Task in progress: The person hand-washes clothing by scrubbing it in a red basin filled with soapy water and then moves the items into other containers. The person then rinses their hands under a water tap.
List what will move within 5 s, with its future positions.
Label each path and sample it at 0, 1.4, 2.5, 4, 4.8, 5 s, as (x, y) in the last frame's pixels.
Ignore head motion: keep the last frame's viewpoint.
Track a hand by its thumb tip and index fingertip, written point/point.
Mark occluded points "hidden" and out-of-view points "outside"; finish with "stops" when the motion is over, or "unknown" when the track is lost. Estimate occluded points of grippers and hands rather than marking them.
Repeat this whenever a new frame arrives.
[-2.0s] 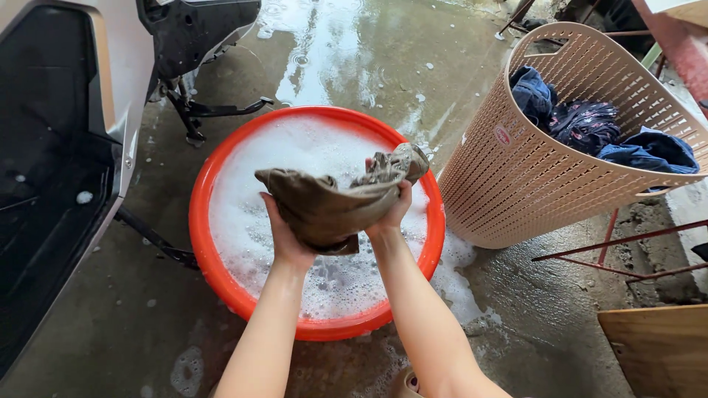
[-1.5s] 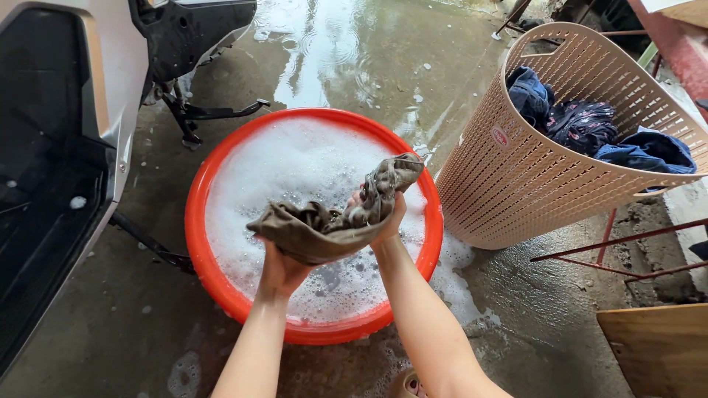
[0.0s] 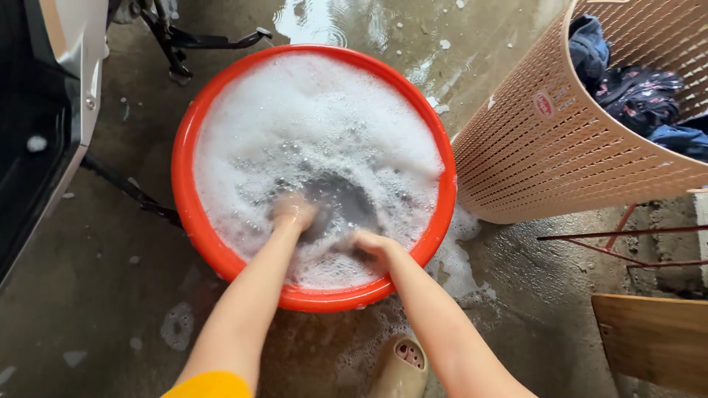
olive-khaki garment: hidden (306, 151) (409, 83) (618, 76) stops
left hand: (323, 210)/(310, 199) (227, 126)/(253, 109) (275, 67)/(303, 51) (330, 181)/(330, 182) (315, 200)/(322, 173) (314, 208)/(320, 189)
right hand: (338, 238)/(335, 243) (352, 150)/(341, 105) (472, 126)/(462, 105) (352, 130)/(360, 110) (381, 193)/(391, 170) (367, 208)/(372, 192)

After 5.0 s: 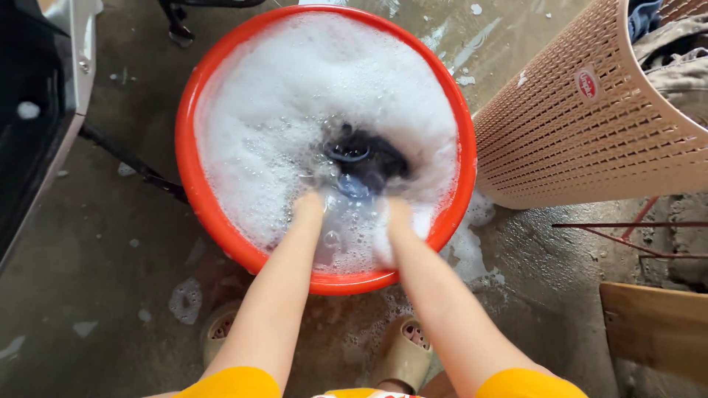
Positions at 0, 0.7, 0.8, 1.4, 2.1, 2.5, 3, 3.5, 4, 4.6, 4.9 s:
blue denim shorts: (365, 164) (343, 177) (348, 166) (361, 179) (342, 167) (348, 156) (374, 171) (353, 188) (331, 221) (339, 200) (355, 150)
left hand: (322, 200)/(329, 180) (241, 171)/(237, 153) (255, 148)/(247, 129) (344, 215)/(338, 163) (327, 173)/(332, 168) (262, 161)/(299, 137) (418, 192)/(398, 164) (299, 200)/(343, 197) (314, 196)/(300, 202) (342, 204)/(350, 195) (390, 236)/(387, 229)
right hand: (378, 202)/(383, 185) (455, 147)/(439, 133) (461, 128)/(446, 116) (352, 198)/(370, 173) (352, 135)/(358, 144) (427, 146)/(411, 136) (383, 175)/(377, 158) (383, 172)/(380, 157) (355, 205)/(357, 200) (339, 180)/(333, 165) (364, 152)/(346, 137)

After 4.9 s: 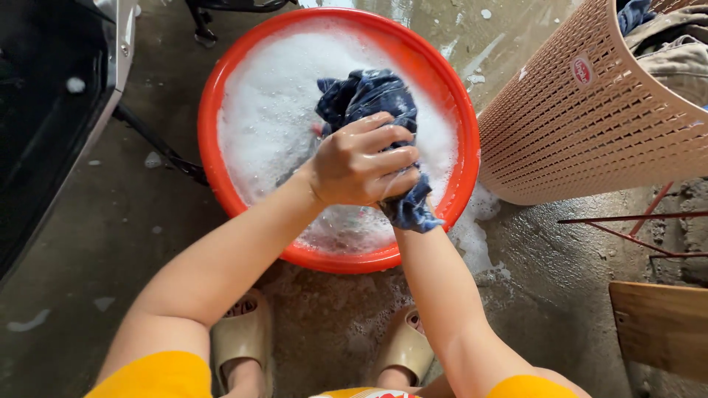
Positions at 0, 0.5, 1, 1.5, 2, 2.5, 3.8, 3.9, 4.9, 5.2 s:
blue denim shorts: (378, 127) (375, 103) (360, 92) (354, 147) (463, 49) outside (683, 50) stops
black-and-white striped garment: hidden hidden hidden hidden hidden hidden (381, 176) (390, 156) (368, 116) (373, 146)
colourful floral cloth: hidden (370, 193) (370, 193) (370, 193) (370, 193) hidden (346, 164) (318, 160) hidden hidden
left hand: (410, 181)/(407, 173) (342, 93)/(337, 84) (280, 56)/(292, 57) (337, 123)/(363, 121) (368, 28)/(387, 19) (393, 140)/(382, 121) (343, 167)/(337, 131) (365, 190)/(364, 151) (322, 119)/(361, 106) (372, 117)/(371, 118)
right hand: (388, 124)/(372, 112) (432, 86)/(427, 68) (403, 88)/(414, 60) (367, 136)/(371, 132) (536, 84)/(514, 68) (702, 47)/(683, 13) (388, 151)/(409, 124) (370, 177)/(381, 152) (389, 69)/(393, 79) (392, 99)/(417, 73)

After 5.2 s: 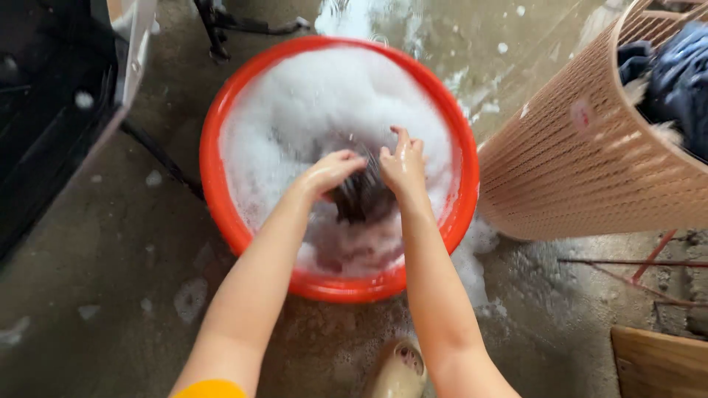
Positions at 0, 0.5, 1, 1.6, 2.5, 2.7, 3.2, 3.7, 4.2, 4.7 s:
black-and-white striped garment: (360, 190) (371, 234) (384, 241) (382, 212) (361, 227) (378, 208) (358, 206) (339, 226) (364, 181) (372, 188)
left hand: (358, 164)/(357, 164) (353, 229)/(337, 210) (334, 265)/(327, 259) (350, 225)/(343, 225) (338, 250)/(339, 241) (307, 234)/(313, 232) (343, 219)/(335, 175) (323, 209)/(334, 208) (329, 146)/(343, 147) (349, 167)/(366, 167)
right hand: (377, 147)/(399, 125) (387, 116)/(390, 79) (354, 263)/(348, 239) (396, 171)/(398, 153) (382, 235)/(374, 220) (413, 198)/(407, 180) (354, 222)/(359, 198) (338, 196)/(338, 192) (408, 159)/(390, 165) (403, 158)/(383, 147)

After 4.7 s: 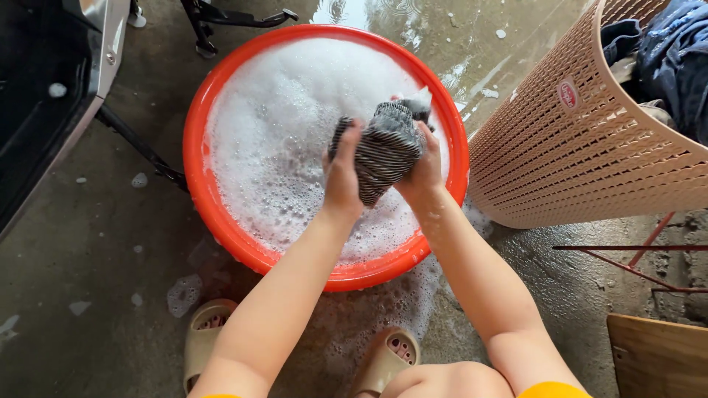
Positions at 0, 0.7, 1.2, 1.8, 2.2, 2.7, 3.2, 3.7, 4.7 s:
black-and-white striped garment: (383, 149) (352, 187) (365, 196) (692, 105) (616, 92) stops
colourful floral cloth: hidden hidden hidden hidden hidden (342, 162) (371, 138) (337, 173) (328, 140)
left hand: (359, 128)/(377, 130) (365, 145)/(379, 156) (393, 171)/(398, 181) (383, 153)/(377, 128) (361, 177)/(356, 152) (325, 166)/(340, 170) (327, 147)/(322, 136) (344, 203)/(345, 170) (315, 126)/(325, 116)
right hand: (417, 122)/(397, 110) (337, 199)/(325, 184) (360, 195)/(355, 185) (514, 60)/(558, 31) (373, 177)/(376, 169) (334, 138)/(335, 150) (384, 73)/(395, 90) (362, 198)/(369, 174) (330, 139)/(343, 136)

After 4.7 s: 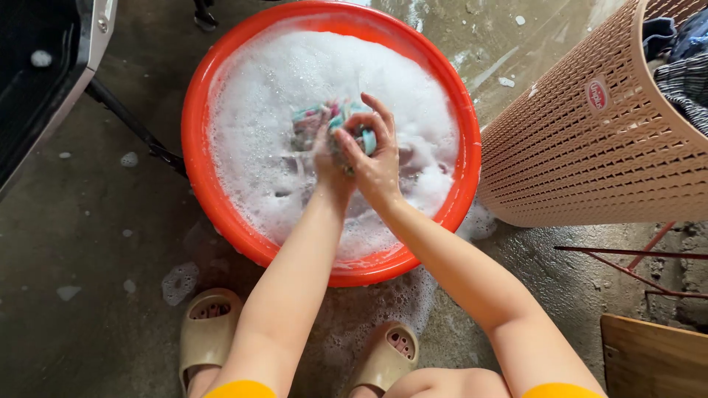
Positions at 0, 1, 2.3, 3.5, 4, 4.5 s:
colourful floral cloth: (337, 130) (341, 191) (337, 179) (368, 160) (423, 116) outside
left hand: (322, 113)/(333, 101) (345, 184)/(324, 160) (313, 157)/(327, 164) (332, 125)/(350, 121) (380, 56)/(403, 63) (415, 121)/(415, 108)
right hand: (342, 131)/(356, 128) (356, 209)/(359, 192) (353, 160)/(333, 172) (357, 160)/(357, 151) (431, 127)/(452, 98) (647, 56)/outside

